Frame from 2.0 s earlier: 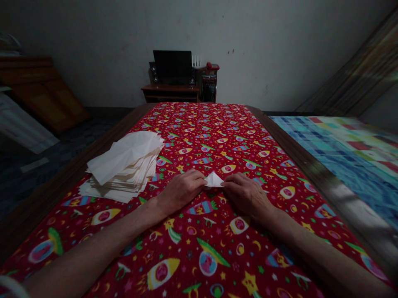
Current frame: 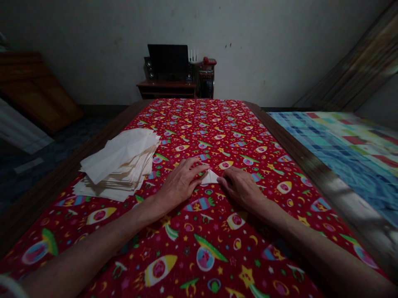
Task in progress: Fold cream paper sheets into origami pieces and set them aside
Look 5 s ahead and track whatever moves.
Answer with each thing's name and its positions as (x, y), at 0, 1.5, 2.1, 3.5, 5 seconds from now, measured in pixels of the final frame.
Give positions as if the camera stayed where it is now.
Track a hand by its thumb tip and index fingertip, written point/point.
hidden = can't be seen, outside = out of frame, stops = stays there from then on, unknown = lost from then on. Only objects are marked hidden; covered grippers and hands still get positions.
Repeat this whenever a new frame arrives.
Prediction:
left hand: (201, 179)/(209, 169) (180, 193)/(200, 183) (188, 191)/(203, 182) (210, 177)/(210, 164) (207, 186)/(212, 180)
right hand: (220, 179)/(225, 183) (229, 193)/(219, 186) (219, 190)/(214, 184) (213, 181)/(212, 183) (221, 187)/(215, 181)

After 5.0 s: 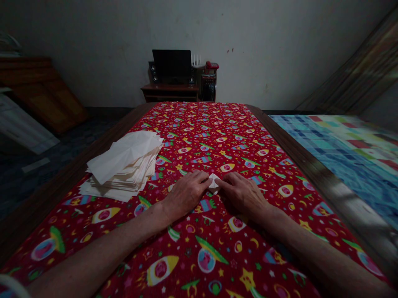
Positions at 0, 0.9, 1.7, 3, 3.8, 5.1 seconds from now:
left hand: (208, 188)/(213, 182) (197, 195)/(216, 184) (193, 198)/(213, 190) (198, 196)/(211, 184) (207, 190)/(213, 187) (210, 187)/(207, 189)
right hand: (222, 189)/(216, 183) (223, 186)/(215, 179) (229, 201)/(212, 190) (230, 197)/(221, 189) (222, 191)/(219, 188) (224, 187)/(221, 188)

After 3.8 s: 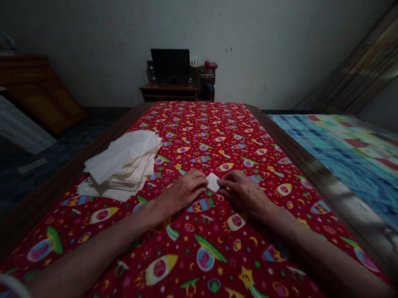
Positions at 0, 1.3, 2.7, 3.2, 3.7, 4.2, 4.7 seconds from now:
left hand: (206, 189)/(212, 186) (209, 186)/(206, 188) (210, 186)/(206, 185) (209, 183)/(207, 184) (206, 180)/(205, 183) (206, 181)/(205, 184) (203, 182)/(207, 180)
right hand: (221, 190)/(218, 187) (223, 186)/(220, 187) (221, 187)/(220, 187) (221, 184)/(220, 186) (221, 180)/(222, 184) (222, 180)/(222, 184) (223, 185)/(219, 186)

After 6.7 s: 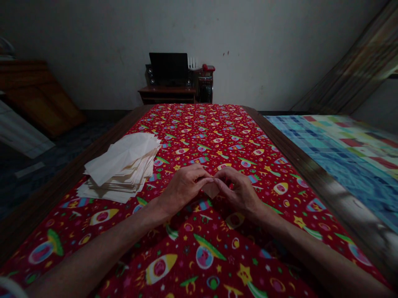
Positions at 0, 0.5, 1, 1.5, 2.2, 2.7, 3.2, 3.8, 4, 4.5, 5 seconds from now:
folded cream paper origami boat: (211, 189) (212, 184) (208, 184) (208, 186) (208, 186) (209, 186) (209, 183) (209, 184) (209, 184) (209, 180) (210, 184)
left hand: (212, 179)/(212, 182) (203, 175)/(204, 179) (195, 178)/(196, 180) (197, 181)/(199, 181) (197, 180)/(198, 180) (198, 183)/(201, 182) (199, 185)/(197, 186) (203, 191)/(205, 184) (202, 189)/(206, 187) (200, 186)/(205, 184) (204, 190)/(210, 188)
right hand: (216, 180)/(215, 183) (225, 176)/(223, 179) (227, 184)/(225, 185) (224, 186)/(222, 187) (224, 182)/(221, 183) (223, 184)/(221, 185) (228, 182)/(224, 184) (225, 181)/(221, 184) (225, 182)/(222, 185) (218, 189)/(224, 168) (218, 192)/(214, 190)

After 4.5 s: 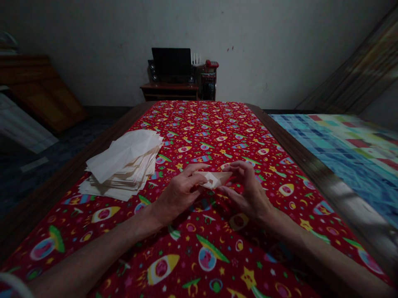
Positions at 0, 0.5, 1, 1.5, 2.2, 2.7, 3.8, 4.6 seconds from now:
folded cream paper origami boat: (213, 180) (214, 184) (213, 182) (216, 174) (208, 188) (206, 185) (211, 188) (208, 190)
left hand: (204, 185)/(209, 184) (207, 190)/(214, 188) (207, 188)/(209, 191) (213, 189)/(208, 167) (216, 192)/(217, 180) (214, 190)/(215, 183) (208, 194)/(205, 198) (211, 193)/(206, 200)
right hand: (221, 189)/(228, 168) (222, 192)/(218, 190) (224, 190)/(221, 190) (227, 189)/(226, 188) (220, 198)/(225, 203) (219, 191)/(226, 198) (223, 195)/(230, 202) (223, 196)/(222, 201)

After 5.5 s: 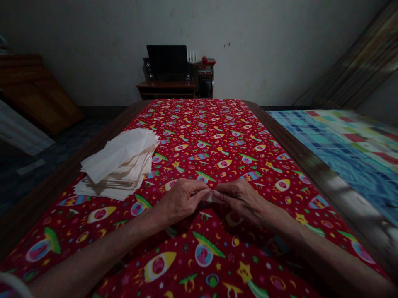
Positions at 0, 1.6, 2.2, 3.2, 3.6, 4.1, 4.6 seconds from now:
folded cream paper origami boat: (210, 196) (210, 185) (227, 222) (231, 221) (207, 180) (210, 191) (209, 194)
left hand: (208, 190)/(203, 204) (200, 180)/(202, 182) (222, 202)/(224, 214) (223, 206)/(217, 208) (208, 181)/(205, 181) (209, 196)/(205, 201) (205, 196)/(205, 202)
right hand: (214, 194)/(223, 207) (227, 188)/(226, 193) (225, 195)/(221, 200) (221, 195)/(207, 185) (221, 184)/(221, 191) (221, 194)/(217, 196) (220, 199)/(219, 201)

